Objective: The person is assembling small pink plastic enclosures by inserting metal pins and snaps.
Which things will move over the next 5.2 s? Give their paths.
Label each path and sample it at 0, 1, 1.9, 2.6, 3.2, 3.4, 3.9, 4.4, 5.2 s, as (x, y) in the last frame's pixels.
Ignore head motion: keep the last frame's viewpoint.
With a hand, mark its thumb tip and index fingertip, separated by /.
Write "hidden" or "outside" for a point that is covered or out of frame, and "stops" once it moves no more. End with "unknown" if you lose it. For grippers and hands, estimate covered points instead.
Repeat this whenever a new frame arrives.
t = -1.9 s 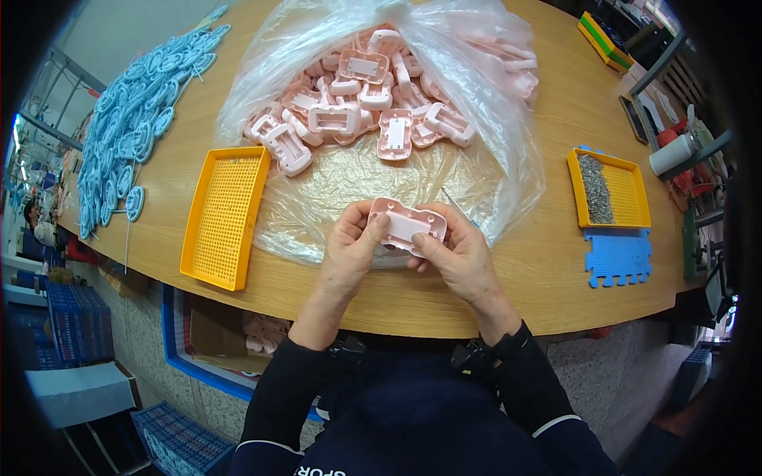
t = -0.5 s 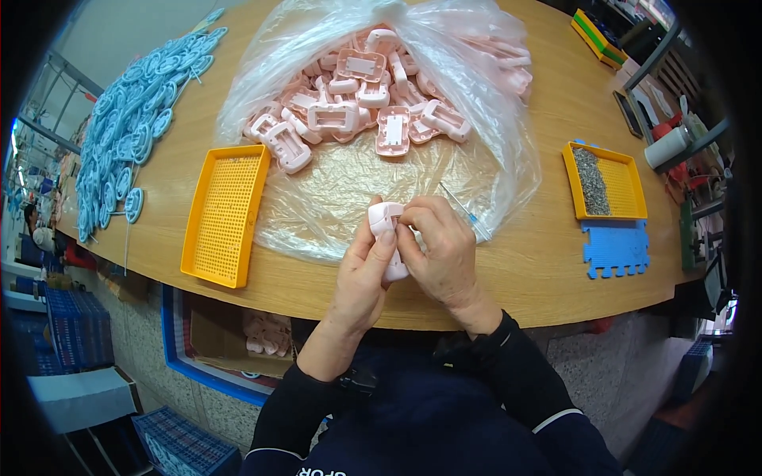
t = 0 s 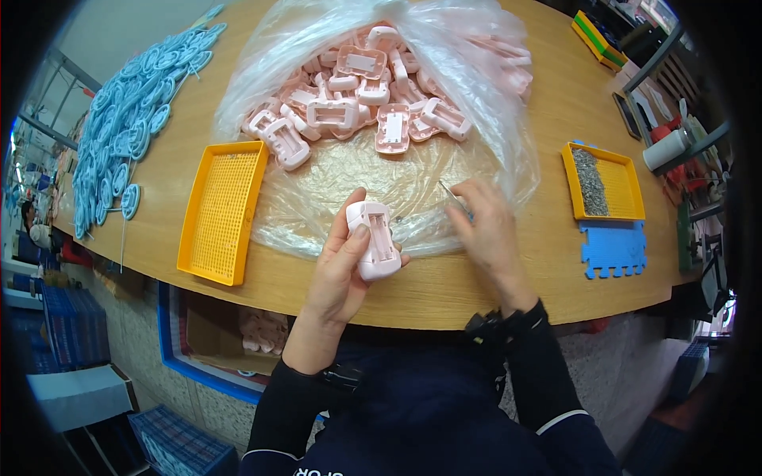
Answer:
pink plastic enclosure: (374, 239) (383, 236) (416, 218) (414, 224) (419, 214) (418, 212) (401, 200) (386, 223) (389, 237)
small screwdriver with clear and blue handle: (462, 205) (393, 221) hidden hidden hidden hidden hidden (400, 195) hidden
left hand: (364, 228)/(362, 192) (381, 229)/(364, 191) (393, 215)/(391, 183) (388, 212)/(384, 195) (391, 203)/(392, 192) (390, 200)/(390, 187) (412, 204)/(378, 176) (361, 198)/(375, 180) (354, 206)/(391, 191)
right hand: (449, 209)/(456, 196) (413, 249)/(398, 215) (427, 229)/(411, 213) (420, 239)/(403, 220) (435, 218)/(429, 229) (432, 218)/(426, 228) (418, 237)/(405, 219) (420, 223)/(408, 192) (419, 225)/(417, 202)

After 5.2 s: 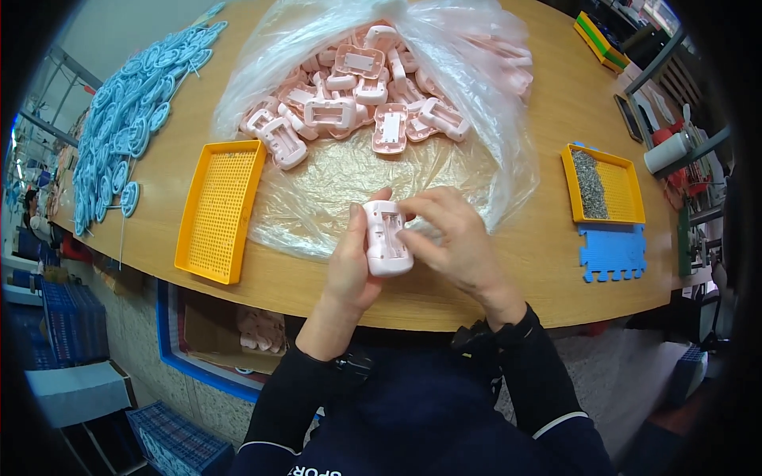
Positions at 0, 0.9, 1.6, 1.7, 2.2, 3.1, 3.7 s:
pink plastic enclosure: (386, 238) (391, 247) (372, 245) (373, 246) (373, 249) (372, 239) (379, 233)
small screwdriver with clear and blue handle: hidden (462, 214) (388, 244) (390, 244) hidden hidden hidden
left hand: (350, 205)/(389, 192) (360, 215)/(386, 202) (340, 218)/(366, 197) (342, 217)/(366, 196) (345, 224)/(362, 204) (354, 218)/(360, 198) (364, 214)/(361, 194)
right hand: (416, 226)/(414, 202) (409, 234)/(414, 228) (424, 261)/(406, 233) (420, 268)/(398, 239) (410, 268)/(394, 237) (396, 254)/(389, 223) (403, 244)/(392, 218)

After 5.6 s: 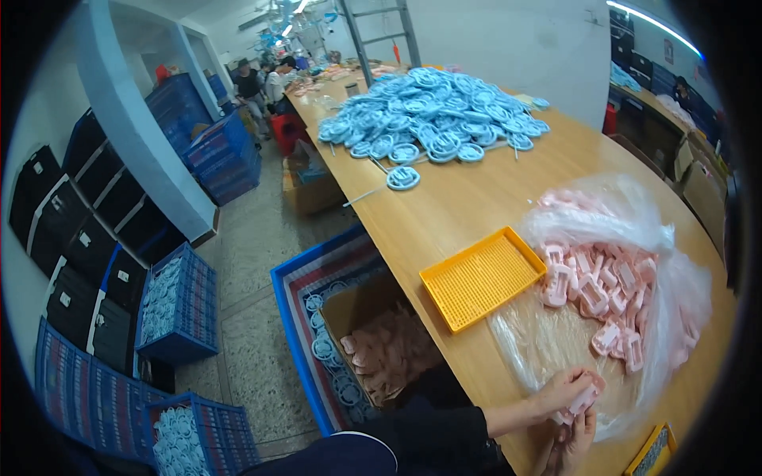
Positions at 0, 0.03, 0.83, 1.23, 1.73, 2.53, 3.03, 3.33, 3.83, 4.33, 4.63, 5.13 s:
pink plastic enclosure: (580, 399) (579, 404) (556, 390) (539, 384) (533, 403) (520, 451) (517, 453) (520, 450) (524, 445) (529, 440) (534, 411) (540, 429)
small screwdriver with clear and blue handle: hidden hidden (596, 407) hidden hidden (592, 428) stops
small metal spring contact: hidden hidden hidden (600, 392) hidden hidden hidden (537, 441) (538, 436) (540, 430) (540, 426) (541, 446)
left hand: (593, 381)/(598, 379) (592, 380)/(598, 379) (562, 361)/(572, 362) (543, 359)/(555, 361) (542, 383)/(551, 378) (546, 439)/(548, 439) (540, 444)/(543, 442) (530, 437)/(533, 436) (522, 429)/(521, 426) (545, 433)/(546, 432) (535, 426)/(537, 424) (534, 444)/(538, 441)
right hand: (579, 414)/(580, 401) (579, 413)/(581, 402) (594, 421)/(602, 409) (598, 401)/(606, 391) (598, 401)/(602, 395) (549, 443)/(551, 438) (544, 449)/(548, 441) (545, 439)/(548, 430) (535, 432)/(536, 427) (553, 435)/(553, 434) (541, 430)/(542, 425) (549, 450)/(550, 445)

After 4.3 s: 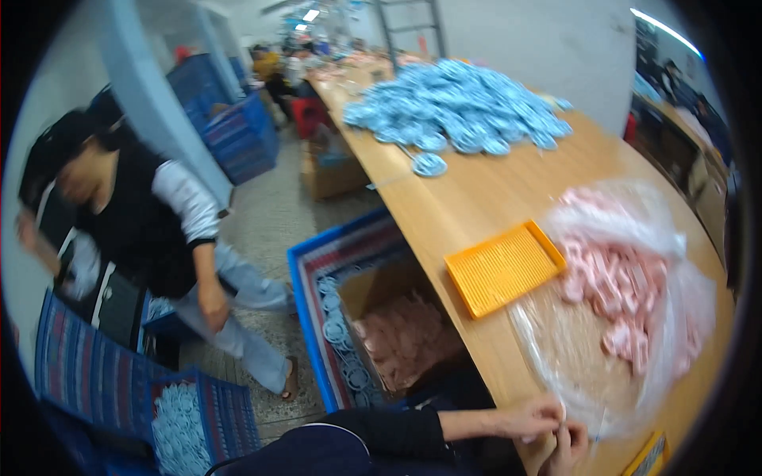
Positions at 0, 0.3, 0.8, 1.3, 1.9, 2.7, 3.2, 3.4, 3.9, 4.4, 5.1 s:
pink plastic enclosure: (538, 428) (546, 398) (550, 417) (543, 426) (546, 430) (548, 427) (547, 422) (553, 421) (549, 434) (543, 420) (521, 374)
small metal spring contact: (550, 417) (551, 413) (551, 434) (565, 425) (566, 421) (563, 418) hidden hidden hidden hidden hidden
left hand: (555, 422)/(555, 421) (547, 413)/(549, 411) (544, 432)/(548, 429) (550, 416)/(563, 391) (552, 423)/(566, 403) (553, 420)/(565, 398) (551, 420)/(568, 395) (551, 415)/(560, 405) (553, 422)/(561, 421) (544, 411)/(552, 407) (521, 363)/(530, 357)
right hand: (562, 425)/(562, 424) (552, 418)/(553, 413) (558, 438)/(560, 433) (568, 430)/(571, 430) (568, 426)/(571, 426) (564, 424)/(570, 424) (560, 418)/(572, 407) (564, 421)/(575, 410) (563, 432)/(576, 430) (578, 423)/(584, 413) (574, 381)/(577, 379)

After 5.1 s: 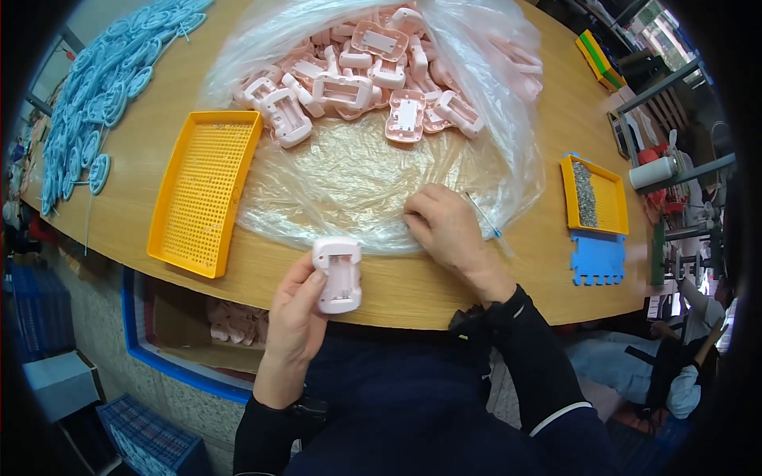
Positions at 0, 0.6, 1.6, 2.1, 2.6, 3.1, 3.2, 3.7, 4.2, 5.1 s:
pink plastic enclosure: (338, 275) (457, 305) (470, 303) (461, 283) (457, 285) (471, 287) (462, 286) (455, 287) (455, 287) (439, 291)
small metal spring contact: hidden hidden hidden hidden hidden (519, 281) (504, 281) (487, 274) (483, 272) (465, 276)
left hand: (322, 270)/(332, 245) (463, 283)/(473, 263) (471, 291)/(472, 292) (469, 274)/(466, 246) (456, 282)/(466, 257) (465, 276)/(470, 248) (456, 274)/(461, 246) (449, 275)/(451, 246) (450, 276)/(451, 248) (438, 285)/(437, 251)
right hand: (414, 215)/(416, 210) (481, 300)/(483, 290) (494, 301)/(499, 304) (502, 291)/(510, 298) (498, 286)/(503, 294) (513, 284)/(512, 279) (503, 284)/(502, 280) (486, 277)/(487, 272) (480, 273)/(484, 271) (465, 277)/(469, 270)

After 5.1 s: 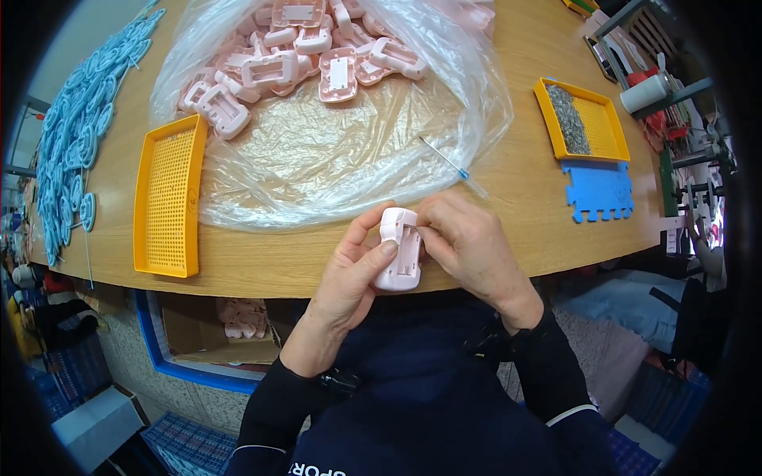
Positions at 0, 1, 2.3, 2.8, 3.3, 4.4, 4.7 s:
pink plastic enclosure: (399, 249) (404, 230) (441, 209) (437, 201) (438, 205) (433, 204) (423, 204)
left hand: (393, 243)/(393, 205) (396, 223)/(403, 193) (425, 236)/(435, 198) (432, 224)/(435, 189) (425, 231)/(431, 194) (435, 216)/(438, 206) (427, 216)/(428, 206)
right hand: (424, 228)/(428, 221) (418, 230)/(425, 213) (458, 244)/(463, 224) (465, 230)/(470, 219) (456, 228)/(465, 210) (452, 220)/(463, 196) (443, 219)/(456, 207)

